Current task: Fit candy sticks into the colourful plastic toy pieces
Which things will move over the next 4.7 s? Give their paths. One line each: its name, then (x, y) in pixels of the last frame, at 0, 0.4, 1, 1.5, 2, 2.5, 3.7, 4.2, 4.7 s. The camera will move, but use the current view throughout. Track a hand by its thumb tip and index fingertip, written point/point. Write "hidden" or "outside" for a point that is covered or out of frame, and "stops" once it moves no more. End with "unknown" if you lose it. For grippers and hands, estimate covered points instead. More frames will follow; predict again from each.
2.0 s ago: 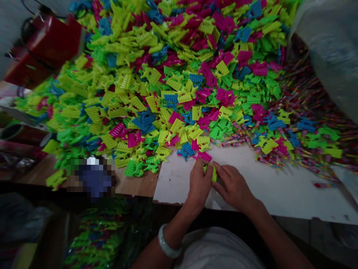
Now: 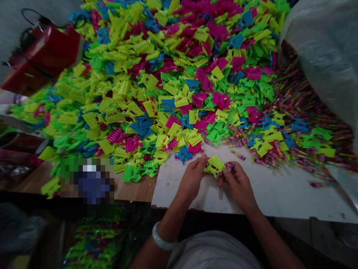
yellow plastic toy piece: (214, 166) (216, 163) (218, 172) (218, 173) (216, 180) (216, 180) hidden hidden hidden
yellow plastic toy piece: hidden hidden hidden hidden hidden (195, 139) (198, 140) (203, 147) (205, 157)
wrapped candy stick: (229, 167) (230, 166) (225, 164) (225, 166) (222, 174) hidden hidden hidden hidden
wrapped candy stick: hidden hidden hidden hidden hidden hidden hidden (214, 147) (212, 169)
left hand: (207, 155)/(217, 163) (205, 154)/(217, 163) (216, 166)/(219, 169) (218, 166)/(219, 169) (217, 170)/(218, 176) (215, 168)/(216, 175) (197, 146)/(197, 137) (200, 149)/(199, 146) (203, 149)/(205, 156)
right hand: (225, 169)/(224, 171) (226, 167)/(225, 168) (225, 169)/(218, 162) (226, 169)/(219, 166) (223, 177)/(217, 177) (212, 189)/(221, 176) (209, 147)/(208, 145) (208, 149)/(210, 152) (212, 168)/(210, 163)

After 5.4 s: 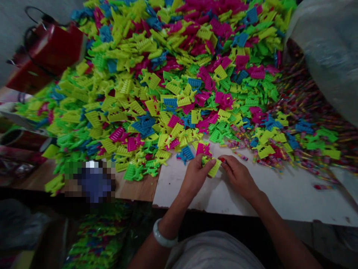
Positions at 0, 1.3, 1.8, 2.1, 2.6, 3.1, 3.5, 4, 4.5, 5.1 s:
pink plastic toy piece: (203, 150) (203, 150) (203, 150) (202, 150) (211, 158) (216, 163) (217, 165) (213, 164) (215, 166) (285, 121)
yellow plastic toy piece: hidden hidden hidden hidden (200, 144) (200, 144) (200, 144) (200, 144) (200, 144) (206, 150)
left hand: (216, 159)/(213, 164) (214, 162)/(213, 162) (206, 152)/(204, 142) (202, 151)/(201, 150) (217, 160)/(210, 157) (219, 159)/(215, 164) (218, 160)/(214, 166) (213, 159)/(211, 165) (215, 159)/(213, 165) (206, 152)/(204, 142)
right hand: (223, 165)/(218, 161) (210, 180)/(213, 158) (248, 148)/(242, 139) (223, 153)/(226, 153) (221, 163)/(220, 162) (227, 166)/(222, 162) (226, 166)/(221, 163) (222, 169)/(217, 164) (214, 176)/(218, 155) (260, 154)/(258, 146)

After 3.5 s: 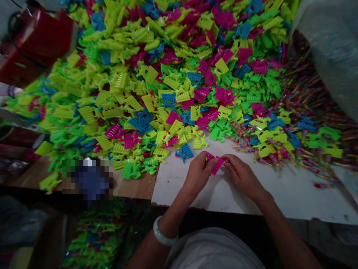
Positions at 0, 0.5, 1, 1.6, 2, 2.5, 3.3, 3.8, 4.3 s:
pink plastic toy piece: (216, 164) (212, 163) (214, 165) (288, 118) stops
yellow plastic toy piece: (200, 141) (200, 141) (200, 141) (206, 148) (209, 151) (213, 154) (215, 162) stops
wrapped candy stick: hidden hidden hidden hidden (244, 145) (226, 156) (227, 163) (225, 169) (225, 169)
left hand: (218, 159)/(214, 165) (212, 157)/(210, 163) (214, 157)/(212, 163) (205, 150)/(204, 139) (207, 155)/(209, 147) (215, 153)/(209, 149) (216, 160)/(214, 160) (215, 163)/(214, 162) (216, 164)/(215, 163)
right hand: (226, 164)/(220, 162) (222, 167)/(216, 162) (213, 175)/(218, 153) (261, 153)/(258, 144) (236, 158)/(237, 158) (228, 162)/(227, 158) (227, 167)/(221, 162) (224, 172)/(219, 172) (224, 172)/(220, 173)

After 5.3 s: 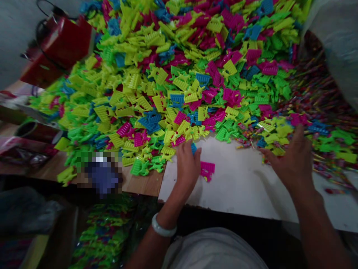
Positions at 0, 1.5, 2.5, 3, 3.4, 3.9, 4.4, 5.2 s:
blue plastic toy piece: (193, 149) (220, 166) (219, 172) (219, 173) (218, 172) (220, 172) (233, 157) (274, 125)
left hand: (201, 150)/(196, 142) (222, 161)/(221, 161) (220, 164)/(220, 164) (219, 163)/(220, 164) (221, 160)/(220, 164) (218, 159)/(219, 164) (215, 152)/(216, 151) (200, 162)/(202, 158)

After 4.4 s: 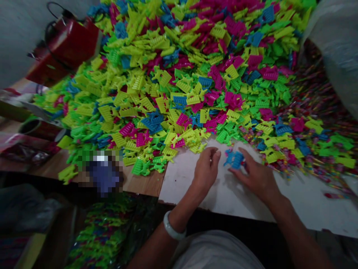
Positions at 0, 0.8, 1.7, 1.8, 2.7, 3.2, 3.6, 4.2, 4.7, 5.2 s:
blue plastic toy piece: (234, 158) (274, 128) (274, 128) (274, 128) (274, 128) (274, 128) (274, 128) (274, 128) (274, 128) hidden
pink plastic toy piece: hidden (209, 172) (220, 169) (220, 173) (223, 171) (221, 173) (221, 173) (221, 169) (222, 166) hidden
wrapped candy stick: hidden hidden (234, 171) (235, 172) (230, 165) (228, 168) (226, 169) hidden hidden hidden
left hand: (216, 153)/(217, 152) (201, 162)/(203, 159) (220, 159)/(223, 164) (223, 162)/(226, 165) (220, 165)/(222, 165) (219, 165)/(221, 167) (218, 165)/(221, 167) (217, 161)/(219, 163) (216, 156)/(216, 154) (205, 149)/(200, 134)
right hand: (235, 168)/(244, 148) (214, 174)/(216, 166) (229, 171)/(226, 170) (230, 172)/(226, 172) (231, 169)/(226, 163) (230, 173)/(224, 167) (224, 178)/(223, 165) (216, 177)/(222, 153) (223, 172)/(227, 152) (218, 148)/(220, 134)

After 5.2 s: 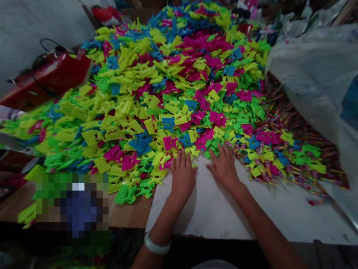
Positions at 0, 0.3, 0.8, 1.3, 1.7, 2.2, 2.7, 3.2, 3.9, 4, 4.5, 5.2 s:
green plastic toy piece: hidden (212, 162) (214, 171) (208, 178) (211, 188) (211, 186) (214, 188) (232, 172) (256, 150) stops
yellow plastic toy piece: hidden hidden hidden (195, 173) (195, 173) (195, 173) (195, 173) (196, 176) (206, 183) (213, 188) (204, 182) (219, 186)
wrapped candy stick: hidden hidden (225, 156) (230, 179) (221, 184) (218, 186) hidden hidden hidden hidden hidden hidden
wrapped candy stick: hidden hidden hidden hidden hidden hidden hidden hidden (233, 175) (222, 181) (223, 180) (225, 178)
left hand: (196, 167)/(191, 153) (208, 172)/(205, 154) (209, 174)/(209, 163) (209, 177)/(207, 172) (215, 183)/(211, 179) (214, 182)/(212, 180) (215, 181)/(214, 180) (195, 172)/(194, 165) (203, 176)/(202, 175) (210, 177)/(209, 179) (207, 178)/(205, 176) (215, 180)/(211, 180)
right hand: (209, 165)/(209, 152) (223, 159)/(221, 148) (225, 159)/(224, 155) (229, 181)/(226, 177) (221, 189)/(214, 183) (219, 191)/(211, 184) (211, 198)/(216, 174) (251, 166)/(261, 151) (232, 177)/(229, 175) (219, 185)/(215, 174) unknown

